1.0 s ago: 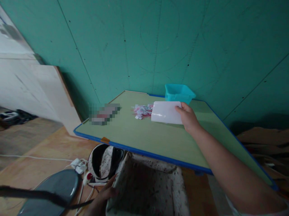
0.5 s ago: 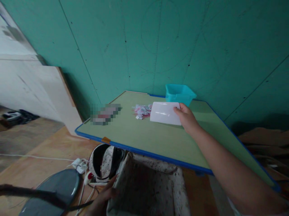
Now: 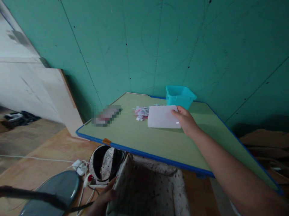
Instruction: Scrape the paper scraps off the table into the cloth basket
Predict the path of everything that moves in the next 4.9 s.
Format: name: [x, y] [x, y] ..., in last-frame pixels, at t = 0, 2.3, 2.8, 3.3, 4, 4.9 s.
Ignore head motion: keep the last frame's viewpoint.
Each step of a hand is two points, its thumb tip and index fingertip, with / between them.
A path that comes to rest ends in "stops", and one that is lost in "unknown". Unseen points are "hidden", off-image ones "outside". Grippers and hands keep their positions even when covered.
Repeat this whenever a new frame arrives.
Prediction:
white plastic scraper: [163, 117] [154, 131] [149, 133] [145, 134] [142, 136] [140, 139]
patterned cloth basket: [148, 189] [136, 182] [130, 183] [133, 184] [135, 185] [137, 185]
left hand: [114, 195]/[116, 182] [105, 183]/[108, 169] [100, 182]/[101, 178] [104, 181]/[110, 171] [106, 181]/[111, 170] [107, 182]/[111, 170]
right hand: [172, 111]/[170, 110] [162, 127]/[161, 123] [158, 129]/[159, 126] [154, 131]/[156, 128] [152, 131]/[154, 129] [151, 133]/[152, 130]

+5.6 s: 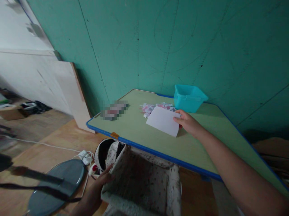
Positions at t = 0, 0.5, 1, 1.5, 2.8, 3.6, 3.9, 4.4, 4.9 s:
white plastic scraper: [163, 121] [151, 133] [177, 109] [165, 121] [149, 132] stops
patterned cloth basket: [142, 182] [143, 182] [144, 183] [142, 183] [139, 180] [136, 178] [137, 179] [139, 180] [141, 180]
left hand: [114, 175]/[116, 164] [114, 174]/[116, 163] [116, 175]/[118, 163] [114, 176]/[115, 164] [110, 174]/[113, 161] [108, 174]/[111, 160] [109, 173]/[112, 160] stops
right hand: [172, 119]/[172, 116] [161, 129]/[161, 127] [186, 108]/[188, 105] [174, 118]/[174, 115] [159, 129]/[160, 126] [157, 130]/[159, 128] [158, 130]/[158, 128] [158, 130]/[158, 128] [159, 129]/[160, 126]

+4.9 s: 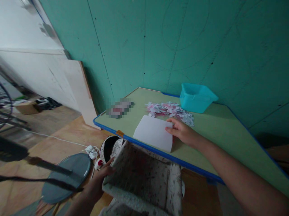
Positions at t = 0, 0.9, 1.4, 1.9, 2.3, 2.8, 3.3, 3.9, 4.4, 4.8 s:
white plastic scraper: [154, 133] [156, 139] [158, 143] [156, 147] [157, 148] [157, 148] [157, 146] [170, 126] [199, 100] [185, 111]
patterned cloth basket: [144, 178] [147, 177] [148, 180] [149, 181] [149, 180] [149, 181] [148, 181] [149, 185] [156, 191] [155, 183]
left hand: [115, 168]/[117, 157] [116, 168]/[118, 157] [117, 170]/[121, 158] [117, 170]/[122, 157] [117, 169]/[121, 158] [117, 169]/[122, 157] [118, 171]/[122, 158] [121, 183]/[128, 161] [129, 186]/[135, 170] [126, 183]/[130, 166]
right hand: [165, 128]/[166, 126] [171, 144]/[168, 137] [172, 151]/[166, 145] [173, 154]/[164, 150] [172, 153]/[163, 149] [172, 152]/[165, 147] [170, 145]/[165, 141] [183, 120]/[182, 115] [214, 103]/[217, 100] [199, 107]/[198, 105]

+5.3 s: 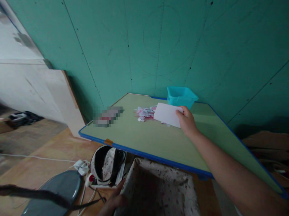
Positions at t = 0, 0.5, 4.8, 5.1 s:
white plastic scraper: [168, 115] [168, 117] [160, 134] [159, 134]
patterned cloth basket: [157, 191] hidden [149, 190] [146, 188]
right hand: [177, 110]/[176, 108] [177, 111]/[176, 110] [166, 124]/[164, 121] [166, 126]/[164, 124]

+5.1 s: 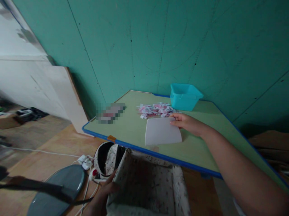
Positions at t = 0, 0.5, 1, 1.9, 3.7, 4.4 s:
white plastic scraper: [163, 131] [156, 135] [154, 137] [169, 128] [170, 133] [167, 121]
left hand: [120, 186]/[123, 168] [116, 180]/[118, 166] [118, 184]/[121, 167] [120, 185]/[121, 168] [120, 187]/[122, 169] [122, 186]/[124, 167]
right hand: [169, 124]/[168, 121] [165, 129]/[164, 127] [163, 132]/[164, 130] [175, 119]/[172, 117] [174, 121]/[171, 120] [177, 113]/[175, 112]

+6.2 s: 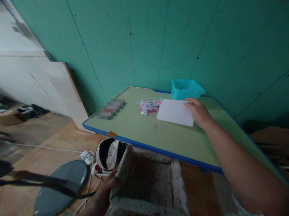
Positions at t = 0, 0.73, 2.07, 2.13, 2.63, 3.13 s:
white plastic scraper: [175, 112] [180, 116] [161, 123] [161, 121] [161, 128] [158, 118]
right hand: [185, 104]/[183, 104] [187, 105]/[186, 107] [171, 116]/[169, 116] [172, 115]/[170, 114] [171, 122]/[169, 120] [169, 114]/[168, 114]

